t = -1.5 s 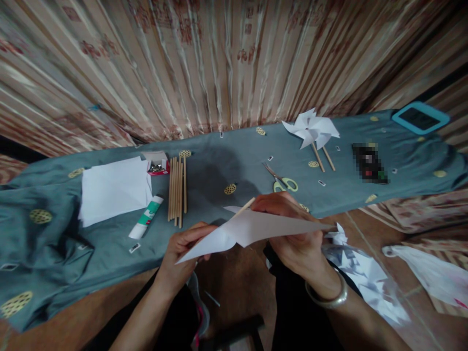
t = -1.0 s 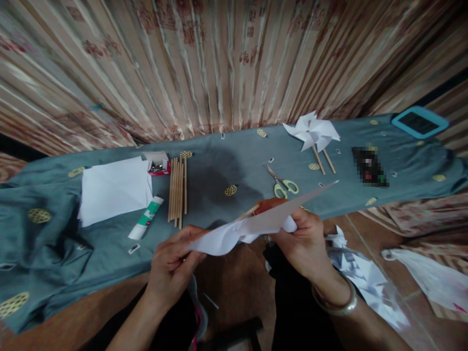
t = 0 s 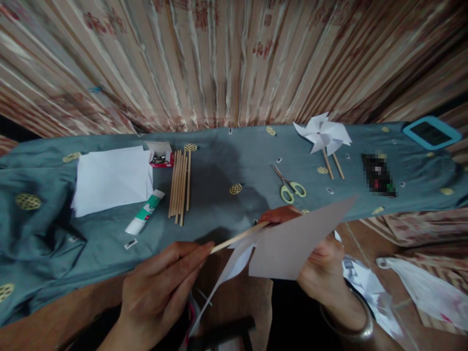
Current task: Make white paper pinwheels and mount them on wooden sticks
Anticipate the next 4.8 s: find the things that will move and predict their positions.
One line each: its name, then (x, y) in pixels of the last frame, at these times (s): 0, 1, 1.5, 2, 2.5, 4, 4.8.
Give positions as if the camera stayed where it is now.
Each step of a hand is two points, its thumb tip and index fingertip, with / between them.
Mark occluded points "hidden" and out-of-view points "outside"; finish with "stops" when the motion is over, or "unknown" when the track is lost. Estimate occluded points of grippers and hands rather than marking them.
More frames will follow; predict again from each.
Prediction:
white paper pinwheel: (274, 249) (261, 244) (259, 243) (241, 233) (233, 218) (237, 208) (239, 219)
wooden stick: (227, 244) (221, 241) (220, 240) (220, 233) (163, 242) (181, 205) (177, 220)
left hand: (192, 266)/(213, 251) (191, 267)/(211, 245) (192, 262)/(211, 248) (202, 253)/(213, 238) (222, 235)/(213, 214) (236, 208)/(230, 206) (231, 216)/(233, 217)
right hand: (271, 236)/(262, 224) (265, 234)/(256, 219) (264, 233)/(254, 220) (258, 223)/(249, 215) (242, 216)/(239, 208) (243, 209)/(238, 204) (243, 217)/(235, 213)

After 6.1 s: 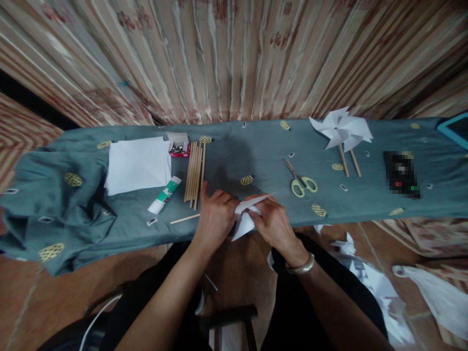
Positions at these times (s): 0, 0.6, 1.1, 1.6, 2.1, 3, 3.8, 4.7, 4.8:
white paper pinwheel: (246, 213) (243, 186) (226, 158) (227, 157) (245, 145) (269, 134) (273, 149) (270, 146) (270, 146)
wooden stick: (193, 217) (206, 214) (221, 211) (230, 207) (241, 199) (255, 187) (250, 196) (250, 192) (250, 192)
left hand: (235, 207)/(239, 208) (236, 187)/(231, 194) (231, 163)/(223, 159) (233, 164)/(224, 160) (240, 179)/(228, 162) (258, 205)/(255, 200) (251, 211)/(249, 208) stops
right hand: (248, 208)/(241, 205) (268, 189)/(275, 168) (251, 198)/(248, 187) (227, 218)/(225, 216) (237, 209)/(235, 205) (252, 198)/(249, 193) (307, 174)/(313, 159) (279, 185)/(280, 177) (277, 185)/(279, 178)

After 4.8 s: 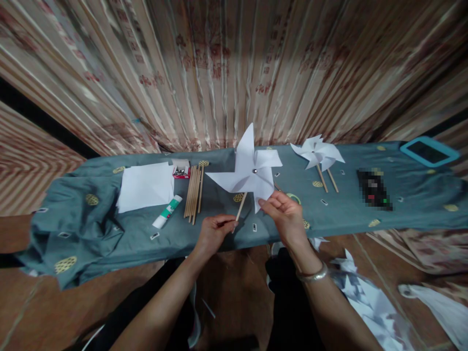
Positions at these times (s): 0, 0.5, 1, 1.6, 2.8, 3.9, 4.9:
wooden stick: (241, 208) (240, 215) (237, 221) (239, 220) (241, 215) (241, 206) (242, 214)
right hand: (257, 201)/(261, 195) (247, 205)/(246, 204) (261, 197)/(258, 204) (285, 188)/(282, 192) (285, 189)/(287, 183) (258, 201)/(261, 196) (246, 206)/(249, 204)

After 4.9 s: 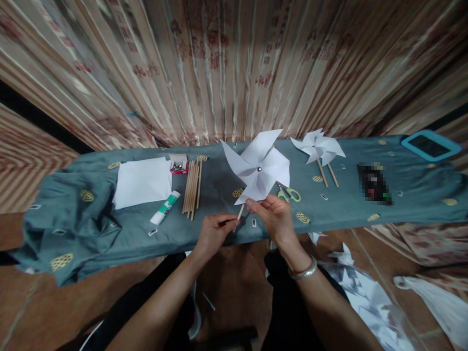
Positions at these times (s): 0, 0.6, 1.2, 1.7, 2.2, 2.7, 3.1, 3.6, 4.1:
right hand: (246, 201)/(248, 199) (292, 181)/(292, 182) (285, 185)/(291, 176) (275, 189)/(280, 181) (262, 194)/(266, 188) (248, 199)/(253, 199) (246, 200)/(252, 200) (269, 188)/(271, 184) (281, 183)/(288, 173)

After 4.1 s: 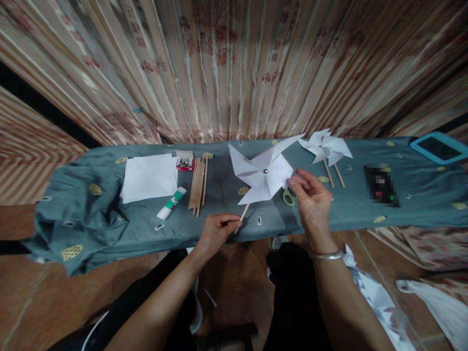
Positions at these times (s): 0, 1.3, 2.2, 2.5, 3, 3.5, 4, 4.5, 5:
white paper pinwheel: (265, 171) (255, 163) (261, 164) (262, 164) (258, 152) (264, 142) (280, 131) (312, 143) (312, 146)
wooden stick: (245, 211) (242, 201) (243, 209) (243, 209) (247, 203) (256, 190) (273, 183) (312, 178) (314, 179)
left hand: (243, 223)/(244, 222) (240, 218)/(240, 217) (243, 219)/(244, 218) (244, 218)/(245, 217) (250, 212)/(249, 210) (259, 208)/(255, 203) (262, 212)/(261, 205) (264, 225)/(264, 220) (260, 228)/(262, 223)
right hand: (289, 181)/(296, 172) (266, 190)/(271, 183) (256, 195)/(258, 191) (255, 196)/(257, 194) (246, 200)/(251, 192) (256, 190)/(261, 183) (274, 175)/(277, 170) (311, 169)/(312, 166) (310, 169)/(312, 166)

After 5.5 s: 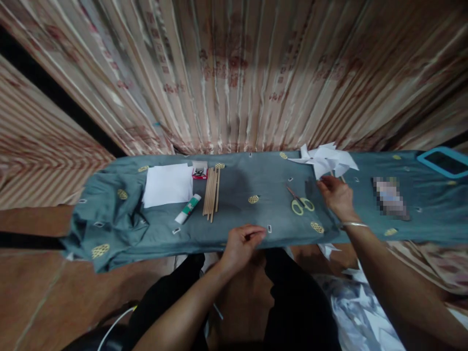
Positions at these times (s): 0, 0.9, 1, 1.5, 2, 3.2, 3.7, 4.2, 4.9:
square sheet of white paper: (168, 184) (168, 184) (168, 184) (165, 186) (164, 188) (253, 219) (257, 211) (257, 212) (253, 210)
left hand: (265, 235)/(268, 233) (222, 247)/(232, 236) (222, 251)/(230, 238) (213, 254)/(220, 247) (212, 253)/(221, 246) (234, 230)/(243, 219) (246, 227)/(250, 224) (242, 228)/(243, 208) (256, 251)/(258, 226)
right hand: (317, 183)/(318, 179) (175, 203)/(172, 199) (170, 207)/(167, 198) (169, 204)/(171, 196) (168, 193)/(170, 198) (272, 228)/(267, 229) (273, 225)/(267, 220) (272, 217)/(270, 208) (270, 214)/(268, 206)

